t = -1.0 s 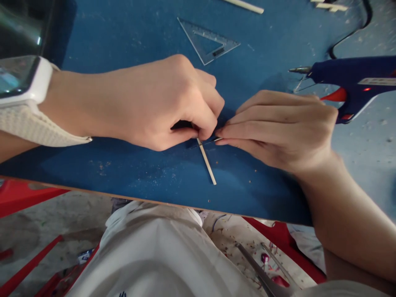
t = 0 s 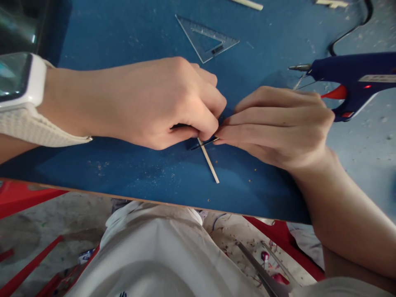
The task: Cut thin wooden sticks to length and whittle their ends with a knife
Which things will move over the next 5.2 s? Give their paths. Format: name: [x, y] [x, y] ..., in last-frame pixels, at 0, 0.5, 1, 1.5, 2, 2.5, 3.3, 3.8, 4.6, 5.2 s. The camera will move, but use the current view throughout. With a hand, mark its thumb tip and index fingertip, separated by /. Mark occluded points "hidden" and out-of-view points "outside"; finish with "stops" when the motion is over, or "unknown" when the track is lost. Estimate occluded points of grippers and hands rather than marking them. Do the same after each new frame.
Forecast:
yellow and black utility knife: [215, 139] [228, 135] [272, 103] [277, 92] stops
short wooden stick: [205, 153] [210, 156] [217, 148] hidden [254, 102] [267, 103] hidden [268, 115] [293, 85] [260, 97]
short wooden stick piece: hidden hidden hidden hidden hidden hidden hidden hidden [215, 41] outside
left hand: [211, 127]/[201, 143] [209, 131]/[193, 142] [217, 123]/[200, 129] [225, 100]/[213, 113] [223, 111]/[203, 114] [216, 121]/[207, 120] [224, 130]/[218, 138] [226, 122]/[214, 132] [205, 36]/[200, 41] outside
right hand: [217, 137]/[218, 140] [225, 132]/[224, 136] [245, 108]/[248, 94] [236, 117]/[233, 113] [232, 122]/[226, 119] [230, 131]/[229, 127] [234, 136]/[216, 134] [231, 126]/[216, 129] [260, 94]/[234, 94] [240, 106]/[219, 103]

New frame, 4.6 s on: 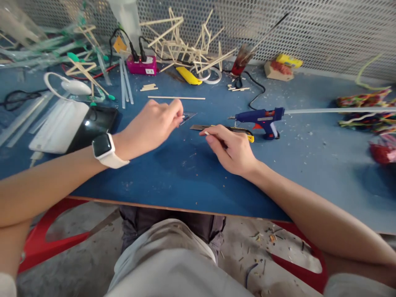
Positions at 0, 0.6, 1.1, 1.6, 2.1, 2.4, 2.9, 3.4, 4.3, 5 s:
yellow and black utility knife: [230, 130] [230, 130] [230, 130] [230, 130] [230, 130] [230, 130] [230, 130] [230, 130] [230, 130] [206, 119]
long thin wooden stick: [176, 98] [176, 98] [176, 98] [176, 98] [176, 98] [176, 98] [176, 98] [176, 98] [176, 98] [181, 109]
short wooden stick: [206, 134] [199, 138] [200, 139] [183, 103] [149, 76] stops
short wooden stick piece: [183, 118] [154, 90] [149, 92] stops
left hand: [178, 117]/[178, 117] [155, 101]/[150, 86] [155, 98]/[146, 85] [194, 178]/[197, 168] [197, 180]/[205, 169] [195, 179]/[204, 170] [193, 183]/[200, 175] [193, 189]/[197, 180] [163, 113]/[160, 99] [164, 114]/[161, 101]
right hand: [204, 136]/[197, 137] [200, 142]/[192, 142] [202, 140]/[194, 140] [181, 103]/[175, 103] [144, 86]/[144, 73] [147, 74]/[153, 78] [139, 146]/[146, 151] [137, 148]/[147, 152] [285, 211]/[278, 215] [201, 129]/[204, 126]

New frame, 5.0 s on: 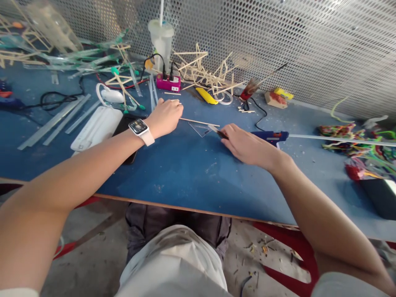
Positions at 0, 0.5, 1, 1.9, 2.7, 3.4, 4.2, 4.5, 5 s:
yellow and black utility knife: [222, 134] [214, 149] [212, 160] [227, 159] [224, 173] [223, 177] [223, 177] [231, 167] [232, 165]
clear triangle ruler: [201, 130] [201, 130] [194, 150] [200, 166] [198, 166] [200, 170] stops
long thin wooden stick: [198, 122] [202, 124] [208, 132] [206, 155] [204, 159] [207, 162] [205, 160] [207, 160] [208, 162]
left hand: [182, 125]/[180, 113] [186, 127]/[185, 115] [193, 141]/[194, 130] [195, 155]/[196, 160] [197, 160]/[195, 166] [198, 163]/[202, 168] [209, 136]/[200, 143] [207, 151]/[207, 155] [204, 160]/[200, 168]
right hand: [219, 142]/[219, 139] [199, 153]/[201, 142] [197, 165]/[199, 159] [216, 154]/[208, 155] [213, 169]/[206, 169] [214, 171]/[206, 174] [213, 171]/[207, 172] [219, 160]/[211, 162] [219, 161]/[210, 162]

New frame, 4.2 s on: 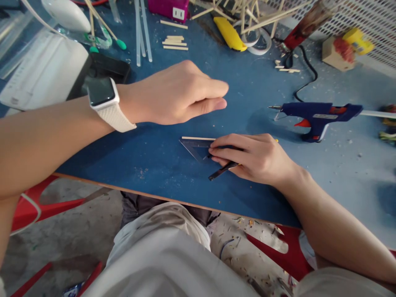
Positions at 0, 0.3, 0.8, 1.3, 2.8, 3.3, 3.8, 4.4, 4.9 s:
yellow and black utility knife: [232, 165] [248, 154] [247, 150] [241, 157] [241, 158] [241, 158] [240, 158] [258, 147] [256, 139]
long thin wooden stick: [209, 139] [212, 139] [214, 142] [213, 142] [213, 142] [213, 142] [212, 142] [218, 142] [218, 143]
left hand: [221, 101]/[206, 113] [214, 126]/[214, 132] [208, 140]/[200, 148] [204, 141]/[203, 150] [200, 142]/[197, 149] [199, 143]/[195, 148] [197, 143]/[189, 143] [198, 140]/[186, 141] [199, 140]/[186, 140]
right hand: [218, 155]/[209, 155] [229, 141]/[218, 142] [230, 141]/[216, 142] [233, 145]/[215, 150] [239, 148]/[209, 149] [238, 148]/[212, 149] [237, 148]/[210, 150] [242, 141]/[238, 144] [261, 139]/[233, 130]

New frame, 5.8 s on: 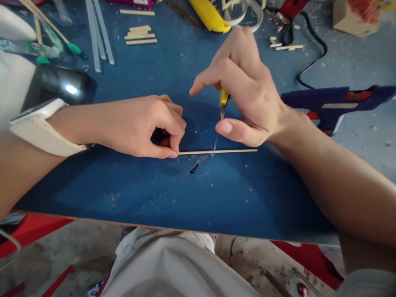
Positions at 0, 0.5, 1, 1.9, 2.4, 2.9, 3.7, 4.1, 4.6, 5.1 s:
yellow and black utility knife: [224, 99] [218, 107] [219, 132] [212, 146] [212, 148] [213, 148] [212, 149] [214, 145] [228, 133] [229, 215]
left hand: [178, 150]/[165, 157] [181, 151]/[162, 155] [183, 152]/[163, 156] [179, 151]/[162, 156] [180, 150]/[161, 156] [185, 146]/[163, 155] [197, 144]/[194, 156] [201, 146]/[193, 161] [201, 149]/[195, 159] [195, 148]/[192, 161]
right hand: [223, 124]/[188, 96] [204, 103]/[194, 112] [206, 112]/[231, 119] [190, 123]/[203, 128] [187, 123]/[209, 127] [184, 124]/[219, 120] [187, 122]/[215, 121] [188, 119]/[216, 121] [219, 70]/[225, 107] [196, 211]/[190, 176]

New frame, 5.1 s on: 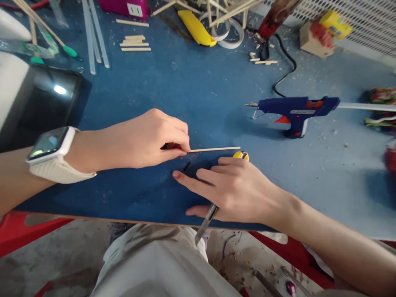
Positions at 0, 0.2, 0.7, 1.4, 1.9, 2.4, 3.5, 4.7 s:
yellow and black utility knife: [215, 206] [240, 199] [246, 173] [243, 175] [242, 175] stops
clear triangle ruler: [184, 166] [207, 165] [207, 162] stops
right hand: [186, 205]/[180, 172] [206, 179]/[212, 181] [216, 169]/[210, 168] [213, 168]/[208, 165] [213, 170]/[208, 164] [213, 169]/[208, 163] stops

